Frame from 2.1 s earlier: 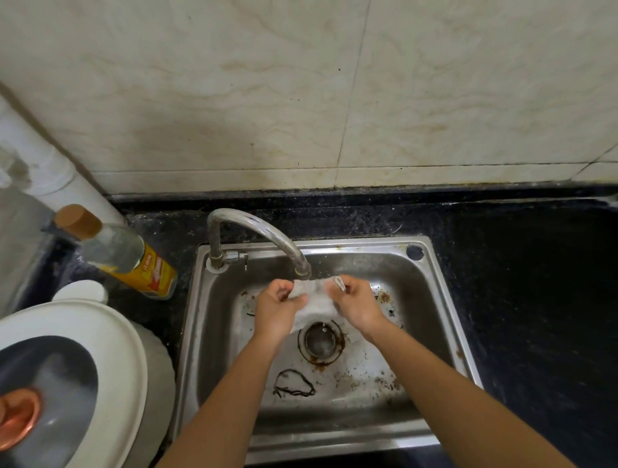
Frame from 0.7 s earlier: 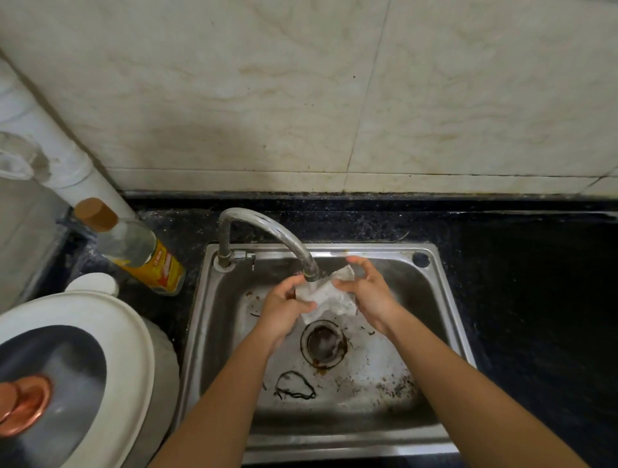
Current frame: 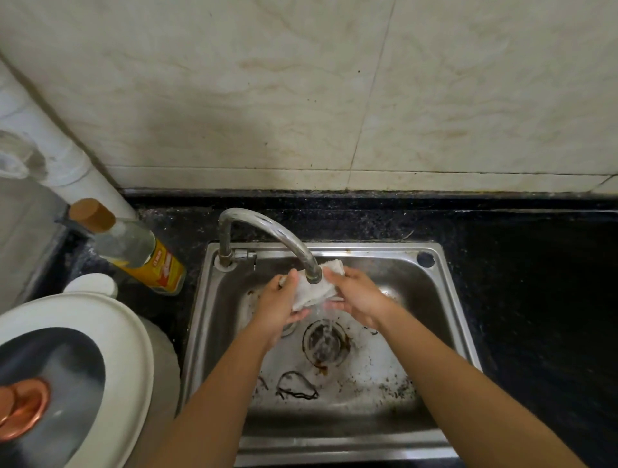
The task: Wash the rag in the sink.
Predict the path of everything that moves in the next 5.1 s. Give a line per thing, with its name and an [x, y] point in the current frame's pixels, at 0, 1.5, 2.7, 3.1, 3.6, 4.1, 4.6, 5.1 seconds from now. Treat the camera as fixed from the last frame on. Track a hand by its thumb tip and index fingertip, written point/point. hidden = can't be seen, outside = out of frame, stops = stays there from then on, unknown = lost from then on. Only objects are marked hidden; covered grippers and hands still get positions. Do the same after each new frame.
white rag: [317, 287] [301, 291] [315, 296] [333, 291] [333, 289] [298, 288] [301, 294] [305, 291]
left hand: [296, 272]/[303, 280] [288, 277]/[300, 288] [306, 276]/[307, 302] [327, 284]/[332, 282] [318, 274]/[320, 280] [287, 270]/[292, 285] [298, 293]/[300, 286] [311, 290]/[313, 289]
right hand: [321, 271]/[315, 276] [309, 289]/[306, 290] [321, 269]/[312, 294] [342, 281]/[336, 287] [338, 288]/[334, 284] [301, 296]/[300, 279] [307, 289]/[305, 291] [319, 263]/[316, 290]

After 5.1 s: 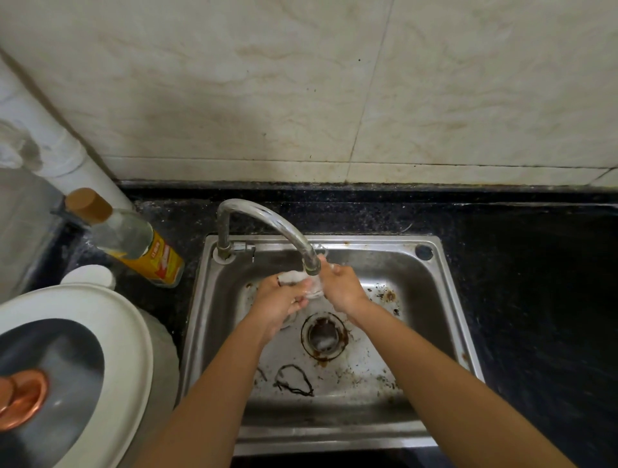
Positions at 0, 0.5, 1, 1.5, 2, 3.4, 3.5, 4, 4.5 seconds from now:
left hand: [310, 282]/[312, 281] [290, 257]/[305, 276] [302, 268]/[313, 281] [289, 280]/[292, 272] [299, 283]/[295, 273] [309, 261]/[319, 286] [303, 265]/[312, 286] [299, 283]/[303, 276] [297, 274]/[305, 277]
right hand: [318, 255]/[315, 282] [301, 282]/[294, 272] [321, 261]/[308, 286] [314, 280]/[309, 269] [319, 298]/[317, 277] [315, 263]/[314, 294] [317, 267]/[312, 291] [313, 291]/[309, 281] [307, 285]/[309, 274]

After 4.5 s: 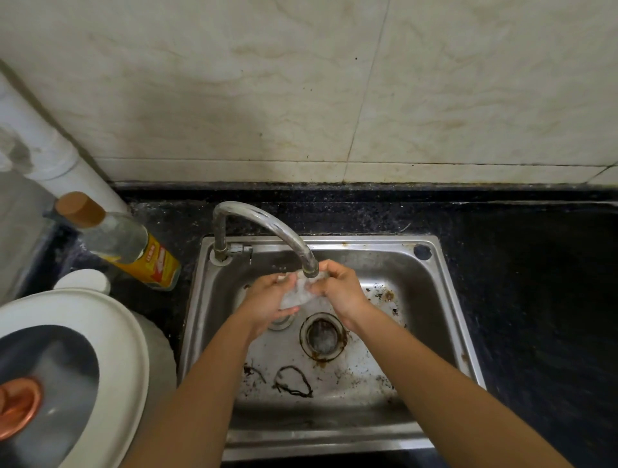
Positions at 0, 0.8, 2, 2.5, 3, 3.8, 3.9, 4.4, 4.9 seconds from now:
left hand: [295, 275]/[303, 278] [299, 268]/[314, 285] [295, 266]/[294, 268] [280, 258]/[300, 268] [278, 264]/[297, 283] [300, 270]/[316, 282] [303, 270]/[314, 279] [289, 267]/[309, 283] [297, 271]/[311, 286]
right hand: [305, 287]/[307, 276] [312, 265]/[313, 289] [309, 297]/[303, 292] [307, 284]/[308, 278] [304, 272]/[305, 283] [314, 270]/[314, 290] [316, 268]/[315, 287] [297, 276]/[301, 275] [311, 278]/[306, 287]

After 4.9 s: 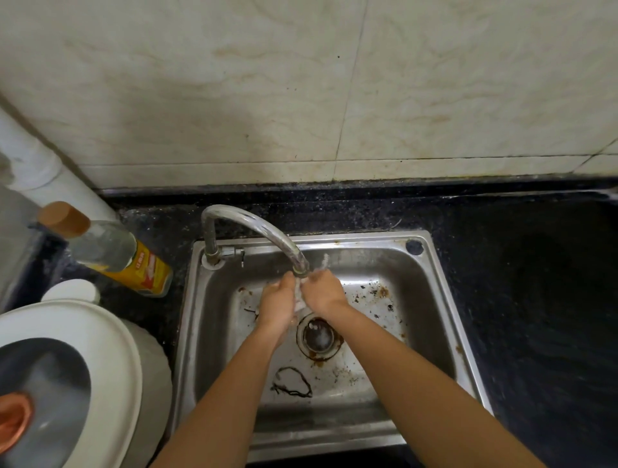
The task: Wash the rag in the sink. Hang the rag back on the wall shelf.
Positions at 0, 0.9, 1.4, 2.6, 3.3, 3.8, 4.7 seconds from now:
white rag: [299, 295] [297, 290] [299, 286] [334, 304] [363, 284] [341, 282] [343, 242]
left hand: [289, 272]/[304, 286] [245, 263]/[239, 250] [245, 246]/[240, 238] [344, 327]/[340, 338] [375, 320]/[350, 327] [309, 264]/[307, 268] [311, 216]/[321, 222]
right hand: [304, 278]/[300, 287] [289, 282]/[295, 286] [295, 281]/[299, 280] [367, 317]/[330, 275] [386, 257]/[391, 259] [324, 328]/[374, 331] [370, 252]/[380, 249]

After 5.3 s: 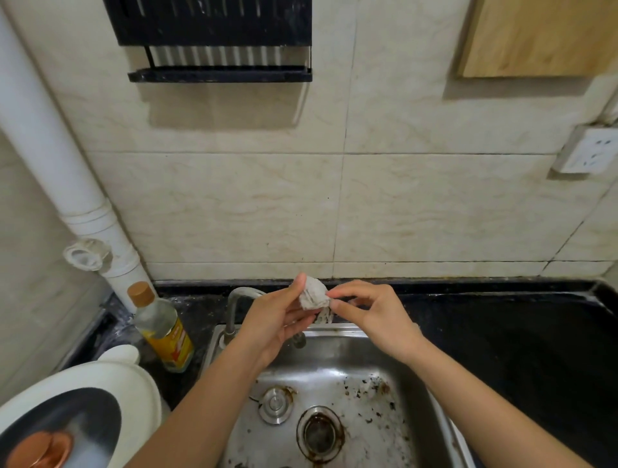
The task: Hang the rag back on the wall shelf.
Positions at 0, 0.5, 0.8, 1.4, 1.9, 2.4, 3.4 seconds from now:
white rag: [315, 297] [325, 305] [319, 277] [290, 149] [267, 122] [274, 96] [283, 82]
left hand: [306, 275]/[320, 286] [313, 288]/[329, 295] [300, 268]/[311, 274] [288, 147]/[290, 144] [253, 132]/[275, 104] [257, 110]/[259, 37] [263, 81]/[255, 49]
right hand: [330, 303]/[324, 295] [331, 293]/[326, 301] [327, 253]/[323, 267] [319, 114]/[316, 122] [285, 128]/[286, 136] [309, 79]/[299, 67] [314, 63]/[325, 51]

